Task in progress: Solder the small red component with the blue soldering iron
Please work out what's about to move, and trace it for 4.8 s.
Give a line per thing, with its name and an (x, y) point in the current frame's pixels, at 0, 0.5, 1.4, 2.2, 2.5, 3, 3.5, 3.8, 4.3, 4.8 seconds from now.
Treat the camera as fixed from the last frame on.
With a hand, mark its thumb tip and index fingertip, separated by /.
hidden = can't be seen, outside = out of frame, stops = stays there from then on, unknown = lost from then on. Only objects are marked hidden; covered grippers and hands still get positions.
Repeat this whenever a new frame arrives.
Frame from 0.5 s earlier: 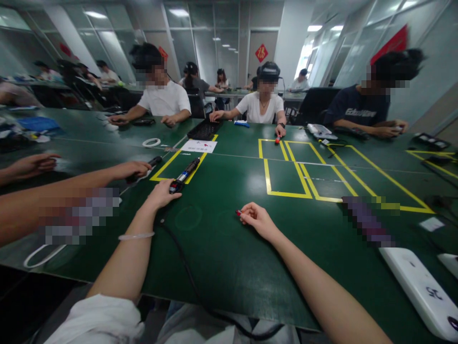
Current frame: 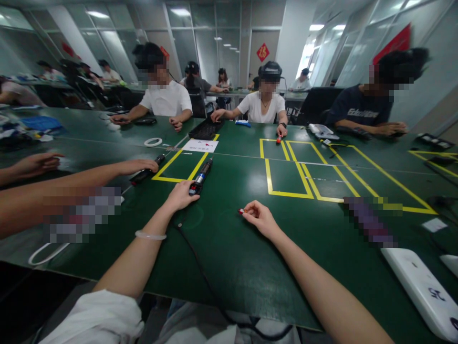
blue and black corded soldering iron: (201, 177) (245, 195) (250, 193) (184, 172) stops
left hand: (199, 196)/(196, 182) (238, 219)/(240, 200) (244, 214)/(243, 199) (182, 186)/(176, 177) (178, 186)/(174, 183) (226, 199)/(231, 192) (242, 220)/(249, 202) (241, 218)/(245, 211) (242, 216)/(242, 214) (186, 187)/(175, 170)

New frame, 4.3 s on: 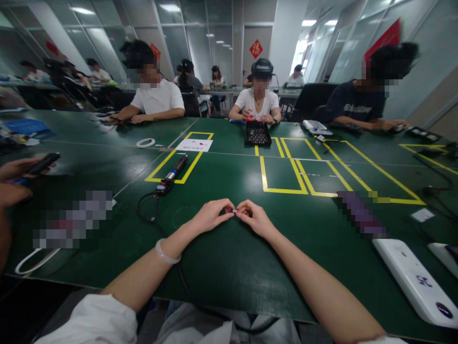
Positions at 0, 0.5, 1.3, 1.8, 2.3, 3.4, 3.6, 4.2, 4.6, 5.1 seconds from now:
blue and black corded soldering iron: (172, 174) (173, 173) (195, 178) (234, 190) (238, 194) (189, 173) (182, 174) stops
left hand: (235, 214)/(235, 212) (179, 187)/(167, 171) (196, 196)/(190, 183) (231, 213)/(229, 194) (235, 218)/(235, 198) (187, 189)/(183, 178) (180, 187)/(176, 176) (186, 183)/(184, 182) (233, 212)/(238, 204) (235, 215)/(237, 211)

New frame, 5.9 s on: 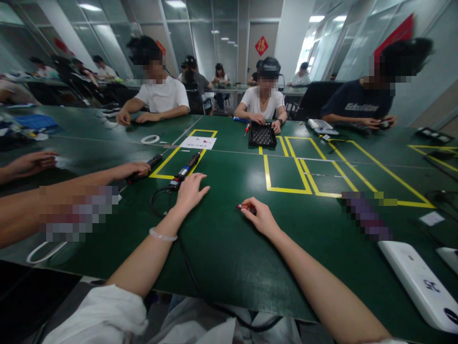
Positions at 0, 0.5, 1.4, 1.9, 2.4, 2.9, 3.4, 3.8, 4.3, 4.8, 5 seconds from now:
blue and black corded soldering iron: (186, 169) (189, 170) (234, 188) (240, 192) (242, 188) (199, 171) (181, 169) stops
left hand: (208, 188)/(205, 178) (190, 187)/(184, 174) (232, 213)/(233, 193) (237, 217)/(240, 196) (238, 210)/(238, 192) (199, 186)/(194, 175) (180, 184)/(176, 175) (178, 177)/(174, 177) (234, 205)/(238, 198) (238, 212)/(244, 200) (240, 212)/(243, 206)

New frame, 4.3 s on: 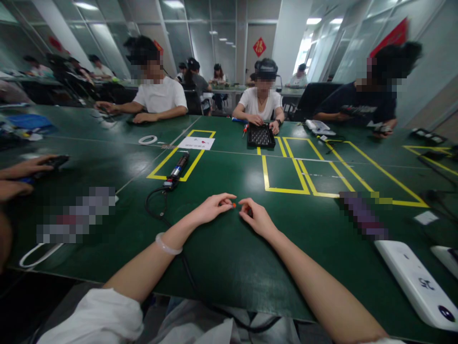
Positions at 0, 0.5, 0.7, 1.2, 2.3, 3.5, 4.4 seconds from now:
blue and black corded soldering iron: (177, 172) (177, 172) (177, 172) (177, 172) (213, 179) (241, 192) (176, 170)
left hand: (232, 206)/(237, 199) (236, 213)/(242, 201) (239, 213)/(242, 207) (229, 200)/(231, 197) (213, 199)/(209, 185) (238, 212)/(237, 195) (175, 184)/(170, 175)

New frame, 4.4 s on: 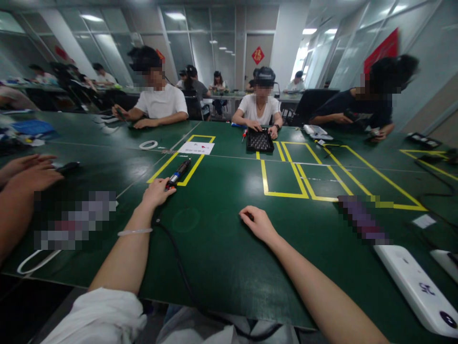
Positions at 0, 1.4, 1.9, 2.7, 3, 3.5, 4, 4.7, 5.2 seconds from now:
blue and black corded soldering iron: (177, 175) (174, 176) (174, 176) (186, 178) (216, 186) (240, 198) (243, 196) (198, 176) (182, 173)
left hand: (175, 189)/(170, 179) (237, 219)/(240, 211) (231, 208)/(232, 207) (188, 195)/(181, 184) (214, 205)/(210, 192) (235, 220)/(236, 200) (238, 216)/(237, 197) (195, 192)/(190, 181) (181, 189)/(176, 182)

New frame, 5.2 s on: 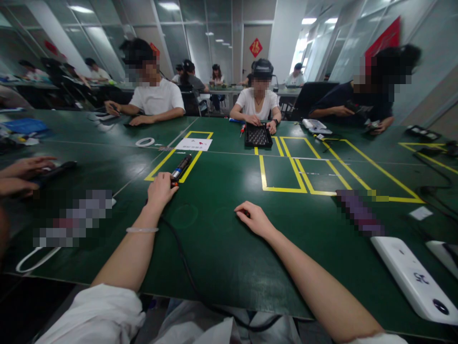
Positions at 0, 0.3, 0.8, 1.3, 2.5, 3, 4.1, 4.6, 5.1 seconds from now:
blue and black corded soldering iron: (178, 170) (178, 170) (176, 172) (176, 172) (181, 173) (224, 186) (238, 190) (195, 173) (175, 170)
left hand: (178, 186)/(173, 178) (178, 181)/(175, 180) (231, 211)/(237, 202) (233, 214)/(237, 207) (183, 189)/(176, 179) (221, 207)/(219, 190) (233, 211)/(232, 192) (195, 189)/(189, 177) (174, 186)/(169, 178)

